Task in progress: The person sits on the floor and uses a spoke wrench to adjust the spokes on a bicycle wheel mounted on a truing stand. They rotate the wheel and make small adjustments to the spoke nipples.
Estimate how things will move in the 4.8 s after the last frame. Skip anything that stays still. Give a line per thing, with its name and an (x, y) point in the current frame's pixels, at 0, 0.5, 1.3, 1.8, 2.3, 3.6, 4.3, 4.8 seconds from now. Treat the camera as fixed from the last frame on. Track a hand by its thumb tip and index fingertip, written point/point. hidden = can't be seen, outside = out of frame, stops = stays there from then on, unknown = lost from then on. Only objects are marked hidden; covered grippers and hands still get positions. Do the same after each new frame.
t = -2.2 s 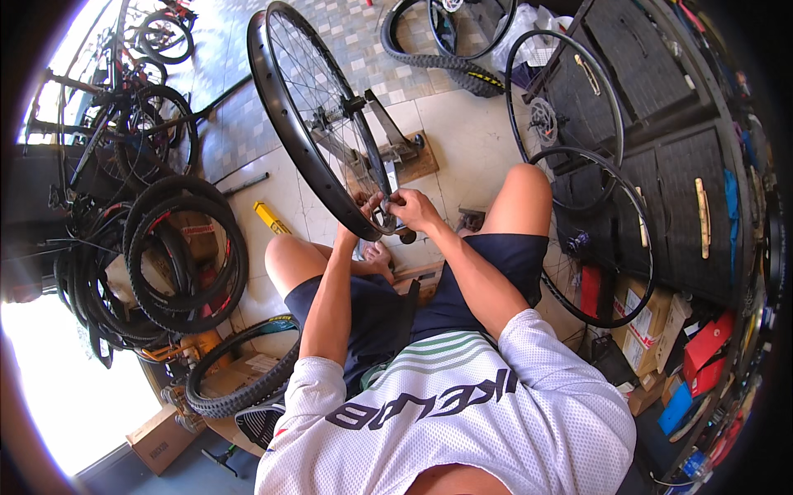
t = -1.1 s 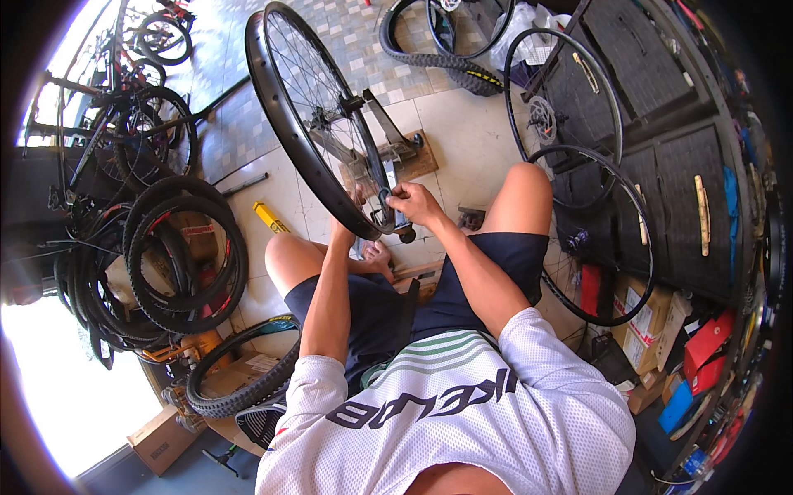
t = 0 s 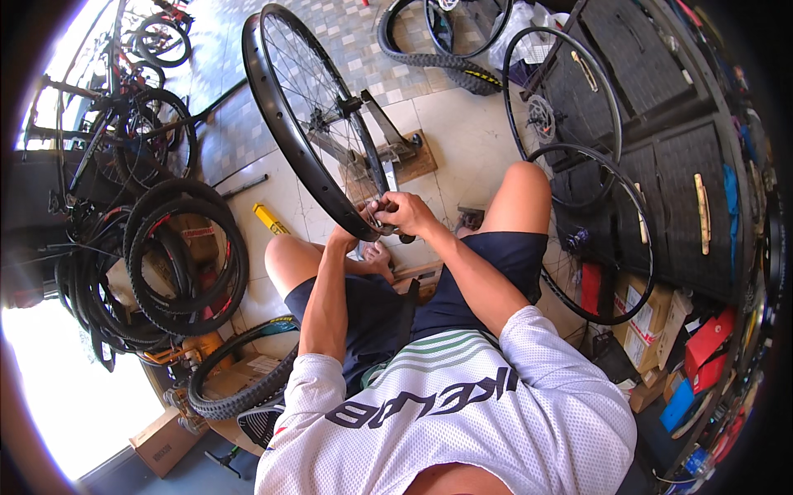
small green spoke wrench: (380, 205) (389, 202) (383, 205) (390, 201) (396, 195) (387, 203) (387, 202) (391, 195)
left hand: (373, 202)/(381, 203) (381, 191)/(378, 202) (376, 199)/(377, 206) (386, 194)/(376, 209) (365, 195)/(370, 199) (379, 194)/(374, 201) (382, 195)/(376, 211) (364, 190)/(367, 191)
right hand: (378, 215)/(384, 208) (386, 210)/(391, 206) (383, 213)/(387, 205) (386, 210)/(388, 205) (389, 201)/(397, 199) (383, 211)/(390, 208) (385, 211)/(387, 207) (386, 202)/(394, 199)

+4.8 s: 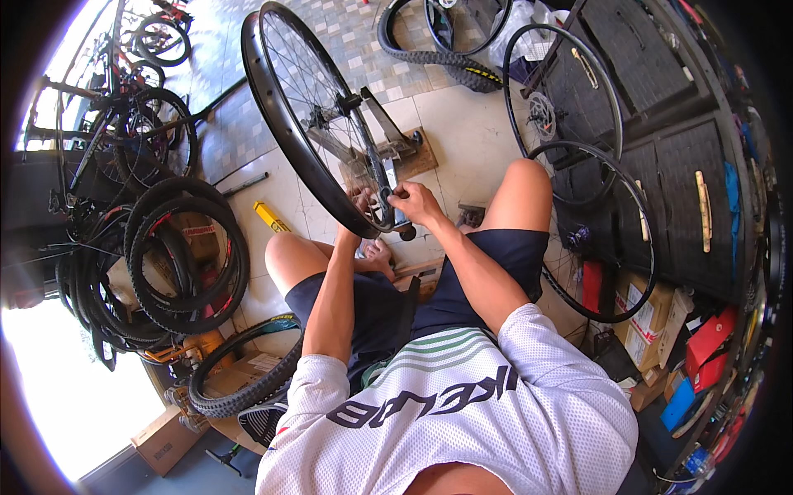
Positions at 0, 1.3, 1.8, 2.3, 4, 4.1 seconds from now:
left hand: (366, 187)/(369, 188) (376, 187)/(374, 199) (375, 192)/(374, 207) stops

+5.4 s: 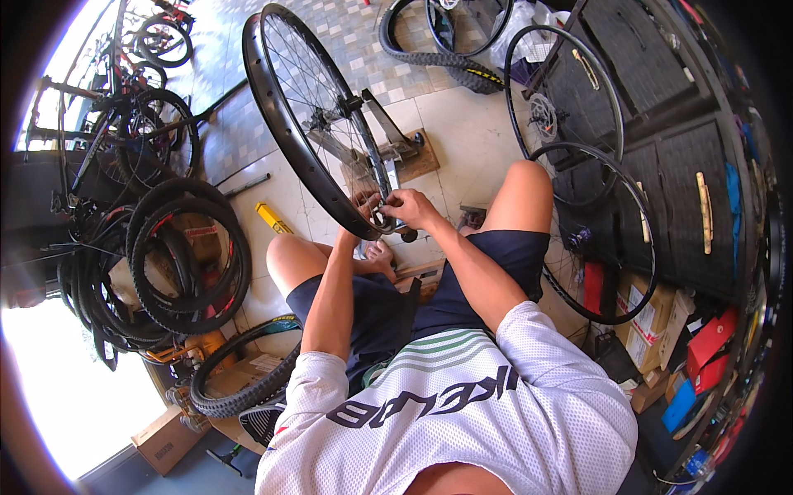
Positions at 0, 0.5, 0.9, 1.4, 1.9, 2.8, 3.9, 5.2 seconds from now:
small green spoke wrench: (387, 202) (390, 200) (386, 199) (388, 201) (388, 200) (395, 187) (391, 199) (405, 185)
left hand: (379, 191)/(380, 195) (379, 195)/(380, 199) (376, 194)/(375, 196) (388, 203)/(379, 204) (382, 188)/(377, 204) (360, 189)/(362, 203) (384, 196)/(376, 209) (357, 182)/(372, 188)
right hand: (385, 207)/(391, 206) (385, 205)/(394, 205) (382, 207)/(390, 205) (387, 208)/(387, 203) (386, 209)/(390, 206) (388, 194)/(391, 193) (387, 206)/(387, 202) (396, 190)/(401, 188)

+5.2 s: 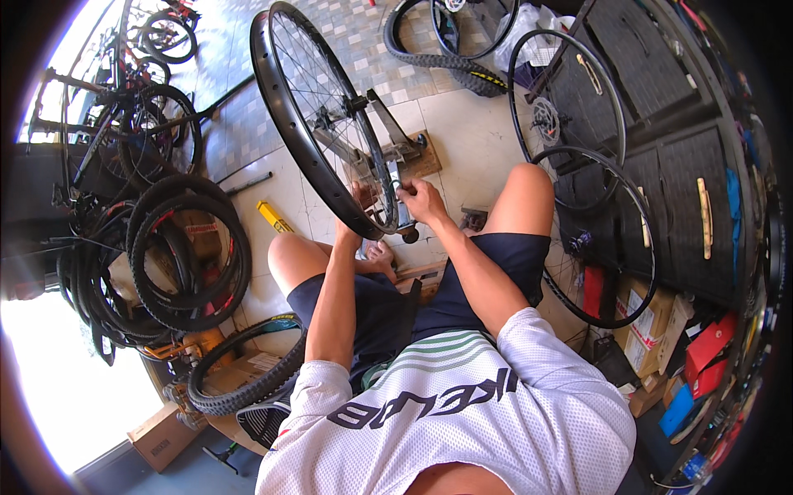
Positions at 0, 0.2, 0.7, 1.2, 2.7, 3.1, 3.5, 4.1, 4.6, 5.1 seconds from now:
black spoked bicycle wheel: (323, 120) (322, 121) (336, 113) (351, 117) (332, 119) stops
small green spoke wrench: (405, 187) (405, 174) (465, 145) (459, 157) (456, 162) (456, 162) (457, 167) hidden hidden hidden
left hand: (358, 184)/(372, 189) (368, 179)/(380, 182) (382, 178)/(383, 182) (377, 180)/(383, 180) (405, 494)/outside outside (390, 442)/(366, 463) (345, 250)/(340, 243) (359, 240)/(357, 235) (365, 233)/(359, 229)
right hand: (396, 192)/(401, 190) (407, 176)/(412, 173) (467, 150)/(472, 147) (465, 162)/(470, 157) (460, 172)/(467, 164) (460, 171)/(467, 164) (457, 168)/(455, 165) (425, 216)/(433, 214) (405, 250)/(420, 246) (405, 245)/(424, 240)

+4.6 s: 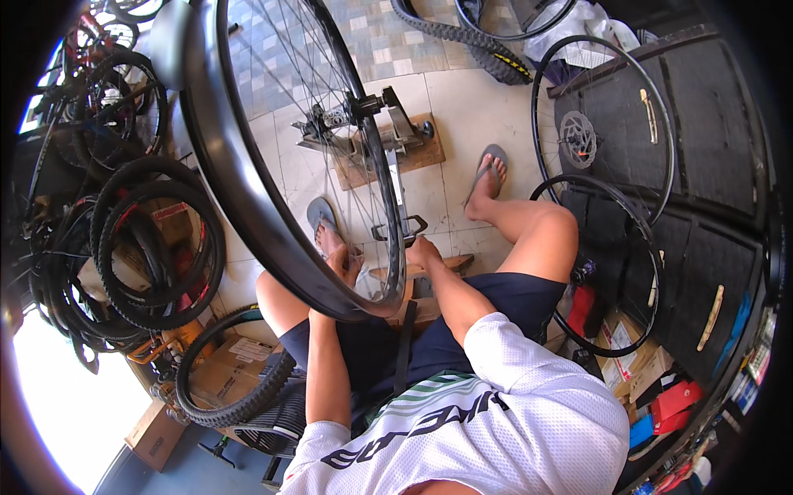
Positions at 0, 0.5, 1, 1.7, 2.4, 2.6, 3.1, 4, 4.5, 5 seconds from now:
black spoked bicycle wheel: (304, 130) (304, 130) (304, 130) outside (369, 22) (352, 25) (300, 59) (356, 105) (357, 101) (345, 143)
left hand: (355, 260)/(352, 253) (363, 252)/(355, 244) (309, 225)/(305, 208) outside/(217, 2) (247, 13)/(213, 17) (243, 8)/(217, 8) (218, 9)/(208, 6) (357, 207)/(367, 200) (376, 200)/(384, 199) (331, 196)/(339, 186)
right hand: (400, 252)/(416, 245) (401, 247)/(420, 238) (441, 220)/(450, 218) (419, 119)/(434, 137) (424, 134)/(422, 124) (428, 128)/(428, 132) (423, 122)/(432, 142) (456, 233)/(451, 209) (445, 227)/(442, 209) (455, 231)/(451, 214)

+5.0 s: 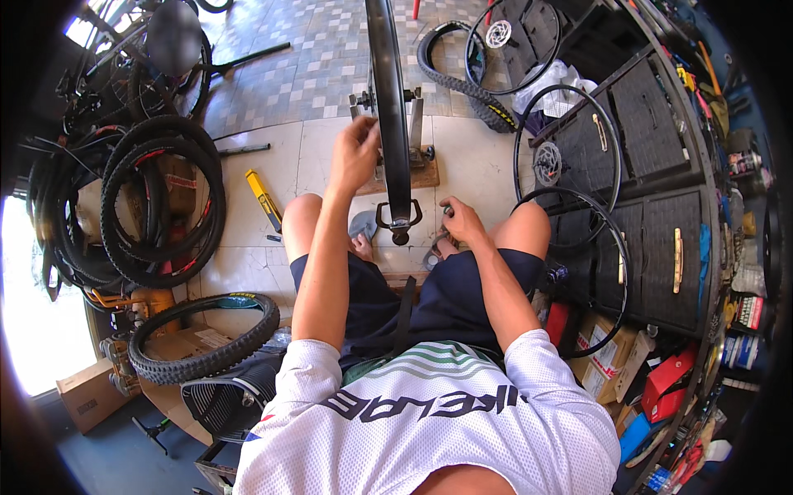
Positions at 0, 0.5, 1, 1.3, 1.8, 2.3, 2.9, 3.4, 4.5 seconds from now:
black spoked bicycle wheel: (389, 105) (388, 104) (390, 104) (387, 104) (389, 103) (388, 102) (361, 102) (355, 103) (353, 104)
small green spoke wrench: (447, 210) (448, 210) (440, 207) (440, 206) (440, 207) (440, 206) (412, 191) (398, 198) (401, 197)
left hand: (378, 124)/(380, 127) (374, 164)/(374, 166) (379, 179)/(379, 181) (380, 180)/(380, 181) (385, 159)/(391, 162) (372, 151)/(372, 152) (381, 176)/(388, 185) (388, 191)/(385, 191) (394, 189)/(383, 199)
right hand: (445, 215)/(443, 203) (445, 214)/(443, 201) (439, 211)/(437, 199) (439, 211)/(437, 199) (440, 212)/(438, 200) (438, 211)/(437, 198) (415, 195)/(418, 192) (397, 202)/(403, 201) (399, 200)/(397, 195)

